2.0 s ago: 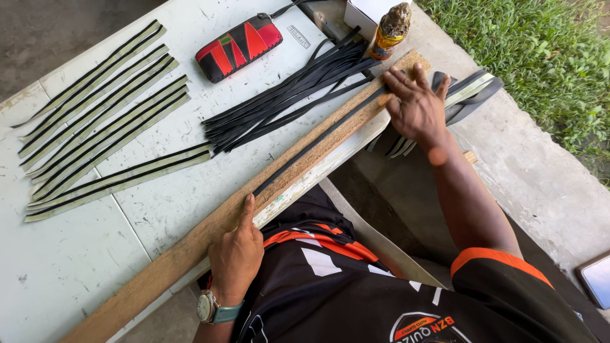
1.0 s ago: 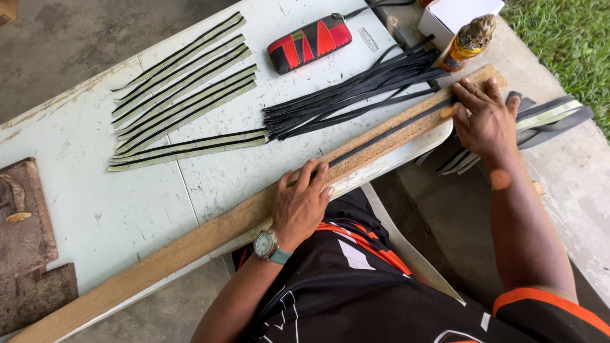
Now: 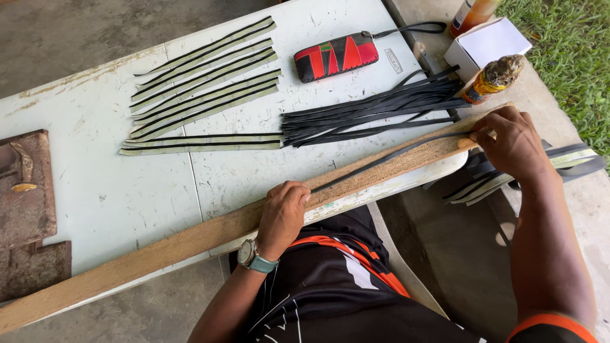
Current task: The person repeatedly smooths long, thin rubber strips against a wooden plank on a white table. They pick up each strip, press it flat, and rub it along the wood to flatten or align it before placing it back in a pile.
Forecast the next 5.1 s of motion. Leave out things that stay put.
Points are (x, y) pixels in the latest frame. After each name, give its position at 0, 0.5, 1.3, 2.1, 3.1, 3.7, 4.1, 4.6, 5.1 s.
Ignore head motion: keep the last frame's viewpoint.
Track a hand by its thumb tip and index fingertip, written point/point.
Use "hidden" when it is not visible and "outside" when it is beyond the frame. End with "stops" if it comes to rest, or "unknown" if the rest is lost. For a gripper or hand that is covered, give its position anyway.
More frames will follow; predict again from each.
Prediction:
black folded rubber strip: (386, 157) (370, 89) (361, 93) hidden hidden hidden hidden hidden hidden
green and black rubber strip: (202, 148) (202, 148) (208, 154) (193, 161) outside (238, 162) (284, 179) (287, 216) (282, 223)
left hand: (308, 196)/(307, 196) (277, 139)/(277, 132) (260, 166)/(260, 167) (247, 173)/(249, 177) outside (176, 126)/(172, 114) (174, 195)/(161, 183) (201, 218)/(192, 215) (215, 219)/(208, 216)
right hand: (476, 135)/(476, 130) (452, 79)/(464, 75) (343, 139)/(353, 144) (281, 134)/(277, 125) (264, 165)/(254, 150) (242, 184)/(226, 160) (388, 167)/(368, 158) (374, 198)/(362, 163) (331, 231)/(310, 219)

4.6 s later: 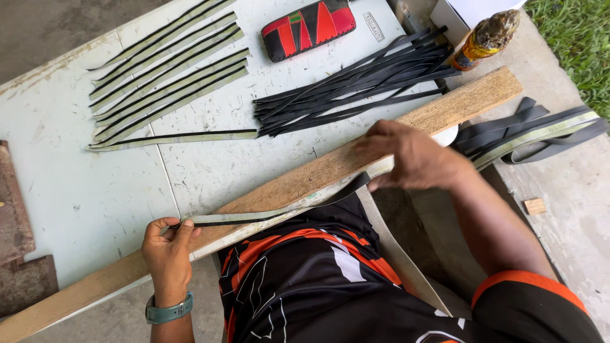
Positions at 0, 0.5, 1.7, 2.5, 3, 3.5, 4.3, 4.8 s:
green and black rubber strip: (276, 213) (270, 226) (304, 185) (310, 163) (315, 160) (335, 158) (325, 155) (326, 150)
left hand: (189, 220)/(179, 218) (196, 227)/(188, 225) (391, 145)/(389, 128) (384, 147)/(392, 136) (387, 149)/(393, 137) (401, 146)/(401, 144) (382, 154)/(381, 153) (367, 162)/(375, 151)
right hand: (367, 189)/(353, 152) (320, 234)/(298, 220) (413, 132)/(408, 126) (409, 138)/(405, 128) (451, 124)/(439, 116) (442, 153)/(433, 119) (427, 161)/(405, 135) (420, 167)/(398, 133)

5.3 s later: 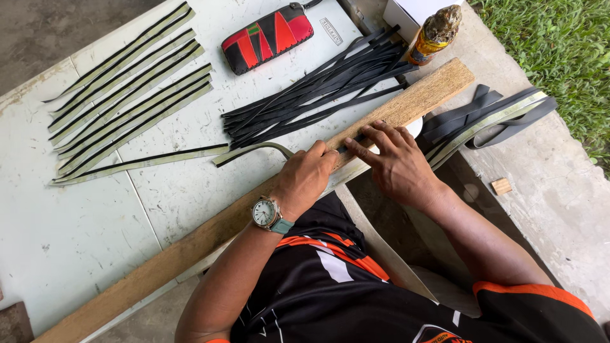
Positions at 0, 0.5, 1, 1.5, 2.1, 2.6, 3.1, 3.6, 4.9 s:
green and black rubber strip: (287, 153) (289, 176) (319, 165) (296, 175) (268, 175) (330, 151) (317, 158) (315, 160) (287, 177)
left hand: (329, 164)/(331, 156) (246, 210)/(237, 196) (312, 171)/(314, 151) (257, 198)/(255, 189) (314, 170)/(320, 153) (319, 162)/(326, 155) (303, 167)/(311, 162) (306, 171)/(308, 170) (268, 193)/(275, 185)
right hand: (371, 165)/(343, 140) (367, 166)/(342, 141) (365, 171)/(339, 148) (368, 171)/(341, 145) (363, 176)/(336, 144) (405, 145)/(384, 118) (358, 166)/(330, 146) (346, 177)/(320, 152) (322, 187)/(295, 167)

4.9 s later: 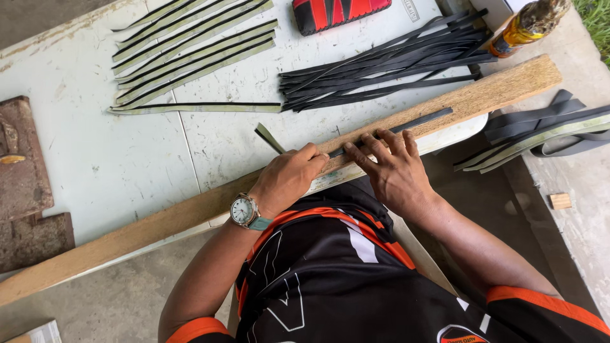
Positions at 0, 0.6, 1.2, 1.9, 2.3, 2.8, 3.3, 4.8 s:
green and black rubber strip: (339, 152) (336, 151) (328, 157) (357, 143) (355, 142) (372, 146) (426, 115) (430, 113)
left hand: (318, 164)/(325, 157) (318, 162)/(324, 157) (298, 168)/(311, 160) (302, 169)/(308, 162) (303, 169)/(313, 157) (299, 172)/(307, 160) (383, 140)/(384, 135) (339, 162)/(343, 153)
right hand: (372, 168)/(350, 142) (364, 174)/(340, 146) (354, 179)/(331, 149) (347, 180)/(320, 154) (361, 174)/(338, 142) (455, 127)/(445, 115) (471, 144)/(462, 103) (389, 164)/(366, 138)

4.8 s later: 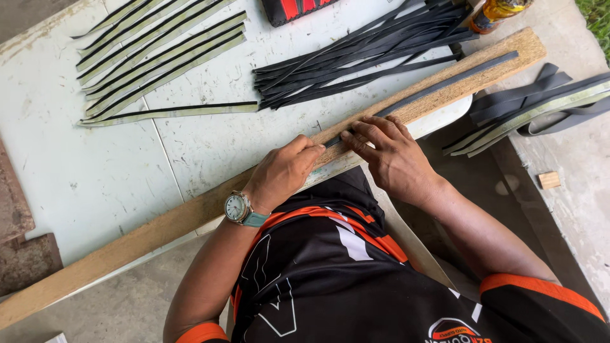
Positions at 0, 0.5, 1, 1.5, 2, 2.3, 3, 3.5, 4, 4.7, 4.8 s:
green and black rubber strip: (408, 100) (409, 98) (409, 98) (409, 98) (411, 97) (410, 99) (414, 99) (411, 96) (413, 91) (439, 74) (433, 77)
left hand: (317, 158)/(321, 149) (315, 158)/(319, 150) (302, 165)/(306, 155) (300, 166)/(304, 156) (296, 166)/(301, 159) (295, 165)/(299, 160) (308, 188)/(298, 148) (295, 187)/(303, 147) (298, 185)/(304, 145) (432, 104)/(427, 72) (420, 108)/(414, 77)
right hand: (370, 156)/(343, 132) (353, 158)/(328, 136) (346, 171)/(322, 142) (337, 174)/(312, 146) (339, 173)/(311, 147) (334, 172)/(306, 150) (328, 183)/(310, 151) (389, 141)/(379, 108) (480, 87)/(474, 51) (532, 53)/(530, 18) (533, 54)/(532, 17)

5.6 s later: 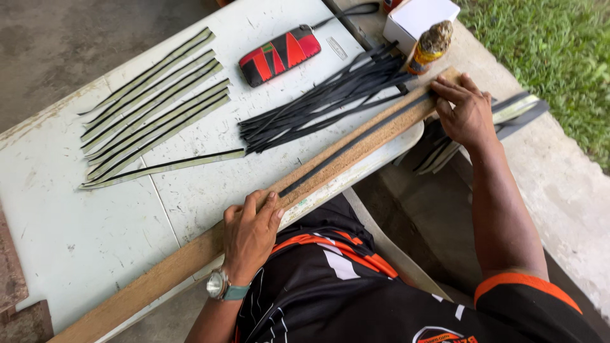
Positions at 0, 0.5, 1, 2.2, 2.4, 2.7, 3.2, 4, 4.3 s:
green and black rubber strip: (164, 167) (164, 167) (164, 167) (160, 161) (158, 158) (167, 177) (201, 182) (223, 198) (360, 124)
green and black rubber strip: (159, 139) (159, 139) (159, 139) (159, 139) (159, 139) (153, 144) (153, 152) (163, 147) (167, 141)
left hand: (283, 209)/(276, 191) (290, 195)/(286, 195) (280, 189)/(278, 185) (207, 212)/(201, 202) (204, 213)/(197, 202) (207, 189)/(199, 169) (214, 185)/(213, 180) (171, 212)/(174, 215) (179, 204)/(178, 199)
right hand: (440, 101)/(432, 84) (431, 95)/(427, 87) (432, 100)/(435, 94) (238, 144)/(231, 147) (229, 143)/(236, 144) (236, 159)/(235, 152) (243, 176)/(206, 155) (210, 191)/(197, 191) (329, 137)/(304, 142)

